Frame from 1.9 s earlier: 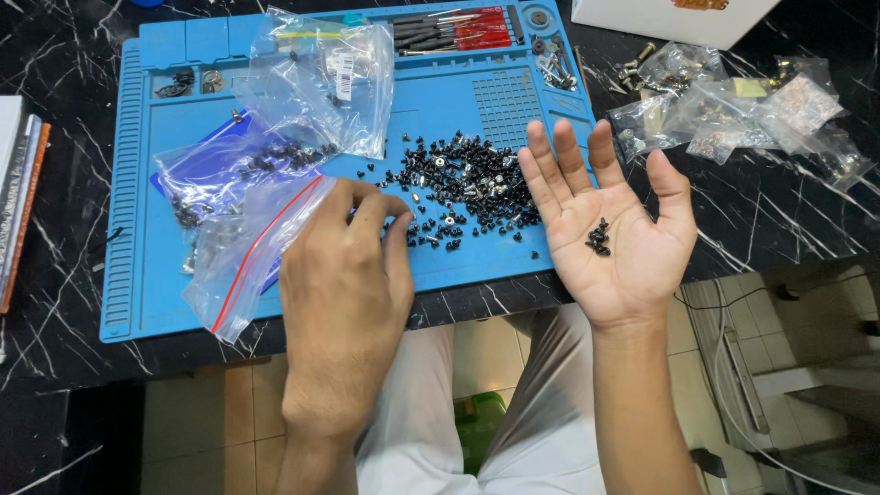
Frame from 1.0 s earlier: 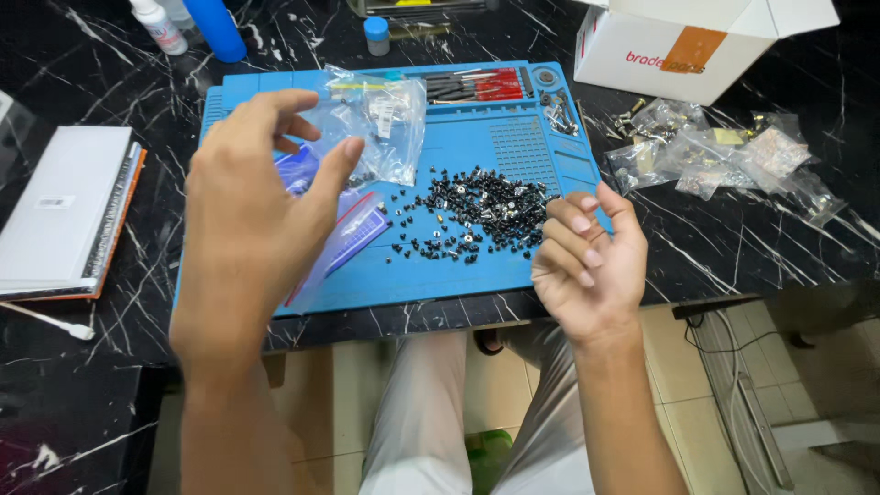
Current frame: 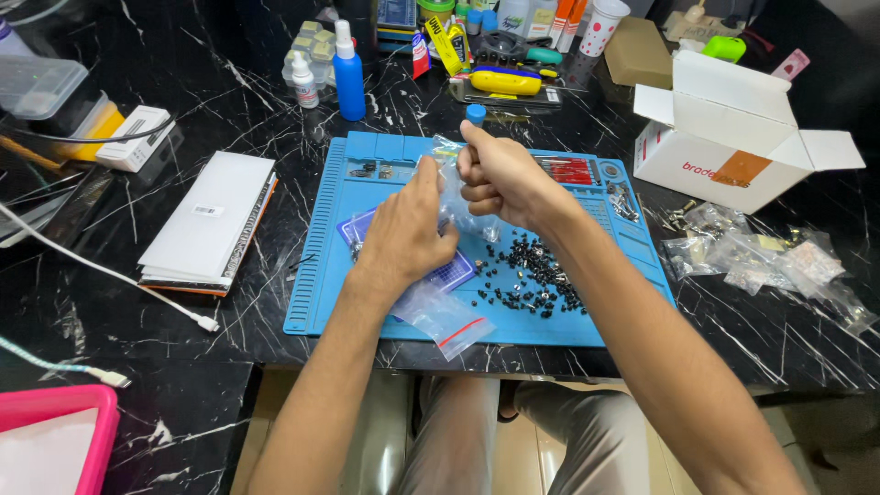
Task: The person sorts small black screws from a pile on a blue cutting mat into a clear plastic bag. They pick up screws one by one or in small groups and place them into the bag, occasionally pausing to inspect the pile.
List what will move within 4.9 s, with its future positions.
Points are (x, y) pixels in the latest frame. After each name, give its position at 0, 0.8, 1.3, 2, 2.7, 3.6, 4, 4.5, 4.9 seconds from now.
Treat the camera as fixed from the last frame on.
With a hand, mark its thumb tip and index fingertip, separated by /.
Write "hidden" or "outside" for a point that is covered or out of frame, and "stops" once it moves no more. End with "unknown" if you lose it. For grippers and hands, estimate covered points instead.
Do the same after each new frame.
small clear plastic bag: (448, 193) (442, 197) (432, 198) (410, 183) (398, 179) (384, 184) stops
handful of small black screws: hidden hidden hidden hidden hidden (419, 150) (403, 154) (393, 165) (399, 194)
left hand: (449, 229)/(440, 193) (449, 214)/(436, 177) (470, 218)/(431, 168) (443, 174)/(406, 170) (437, 173)/(400, 175) (424, 171)/(394, 177) (422, 167)/(393, 170) stops
right hand: (459, 124)/(465, 170) (460, 175)/(457, 195) (431, 204)/(445, 221) (360, 119)/(423, 190) (366, 78)/(404, 143) (371, 81)/(401, 136) (369, 88)/(382, 153) (362, 98)/(379, 158) (358, 99)/(377, 152)

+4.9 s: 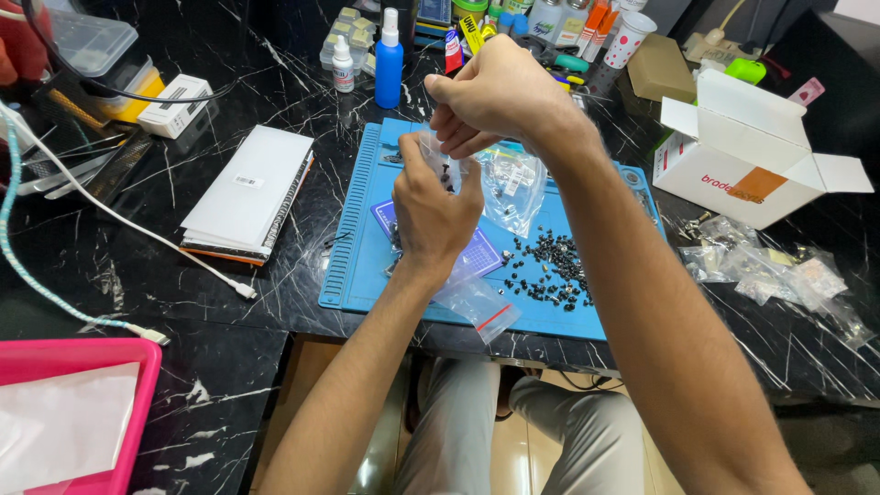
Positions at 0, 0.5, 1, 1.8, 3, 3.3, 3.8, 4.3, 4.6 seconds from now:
small clear plastic bag: (443, 162) (438, 159) (474, 161) (493, 200) (493, 200) (493, 200) (493, 200) (493, 200) (493, 214)
red-striped zip bag of metal parts: (472, 302) (472, 302) (472, 302) (472, 302) (437, 304) (439, 304) (442, 303) (464, 307) (462, 322)
left hand: (470, 157)/(441, 155) (466, 143)/(437, 157) (492, 172)/(463, 164) (507, 177)/(483, 148) (411, 288)/(439, 285) (419, 287)/(441, 287) (423, 289)/(441, 285) (459, 243)/(462, 249) (460, 245)/(454, 243)
right hand: (424, 82)/(435, 135) (428, 116)/(439, 118) (496, 166)/(487, 145) (530, 194)/(527, 173) (471, 256)/(456, 237) (462, 253)/(453, 243) (472, 241)/(467, 243) (465, 248)/(462, 237) (466, 246)/(463, 244)

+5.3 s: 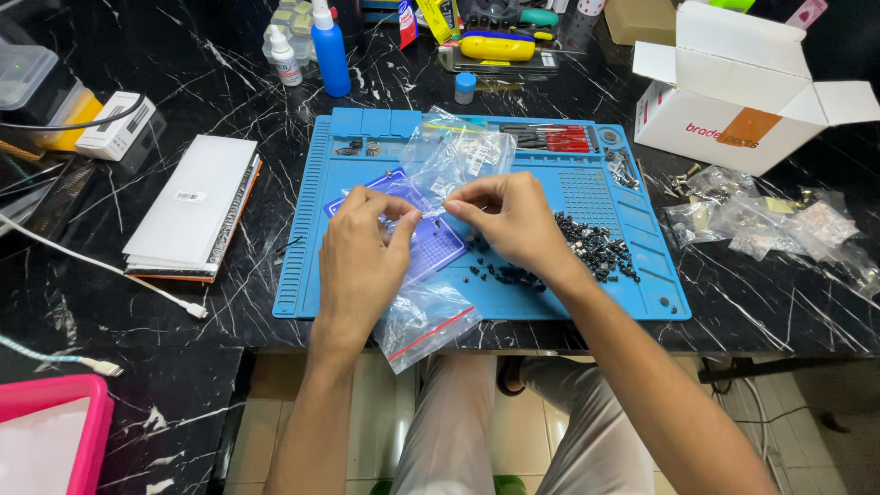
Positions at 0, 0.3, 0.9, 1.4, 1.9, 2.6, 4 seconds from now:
small clear plastic bag: (426, 202) (430, 203) (426, 202) (447, 189) (501, 166) (458, 155) (444, 154)
left hand: (415, 215)/(413, 221) (425, 220)/(421, 224) (420, 221)/(417, 225) (452, 187)/(450, 178) (499, 157)/(507, 138) (460, 194)/(444, 142) (434, 183)/(420, 137)
right hand: (454, 206)/(448, 200) (438, 225)/(436, 221) (441, 222)/(433, 223) (461, 169)/(461, 173) (511, 144)/(507, 142) (461, 160)/(460, 149) (486, 132)/(468, 134)

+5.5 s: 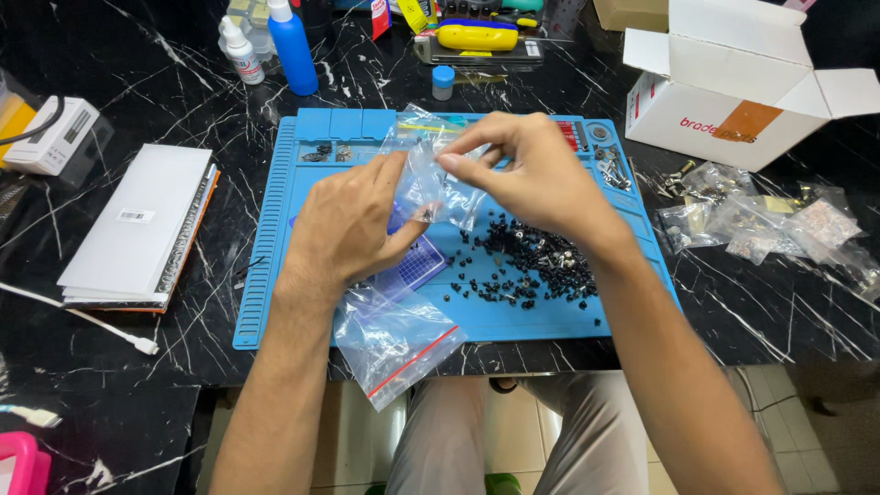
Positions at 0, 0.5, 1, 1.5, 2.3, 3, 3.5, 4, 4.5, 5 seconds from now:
small clear plastic bag: (422, 186) (422, 187) (410, 195) (419, 203) (435, 211) (439, 213) (440, 213) (434, 215) stops
clear bag with barcode label: (458, 186) (458, 186) (454, 157) (451, 167) (460, 177) stops
left hand: (433, 206)/(408, 159) (434, 201)/(410, 164) (420, 208)/(406, 174) (428, 215)/(416, 176) (446, 216)/(414, 199) (448, 220)/(417, 202) (448, 217)/(415, 203) (453, 220)/(415, 203) (460, 220)/(412, 198) (456, 214)/(408, 197)
right hand: (445, 160)/(435, 154) (488, 203)/(484, 203) (480, 198)/(464, 189) (471, 209)/(475, 210) (531, 214)/(527, 207) (536, 255)/(525, 255) (525, 252)/(528, 257) (500, 214)/(505, 214) (493, 192)/(491, 192) (516, 270)/(516, 268)

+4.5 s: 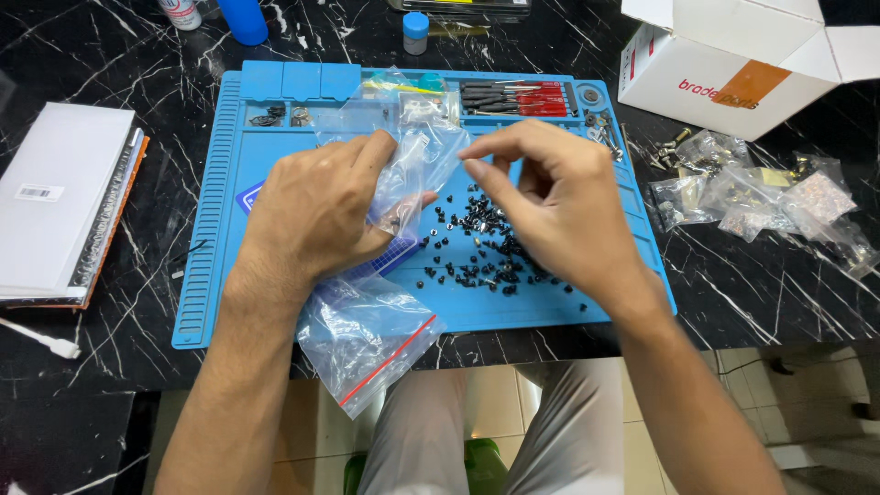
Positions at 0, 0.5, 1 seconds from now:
right hand: (468, 165)/(466, 166) (496, 252)/(495, 249) (534, 182)/(522, 190)

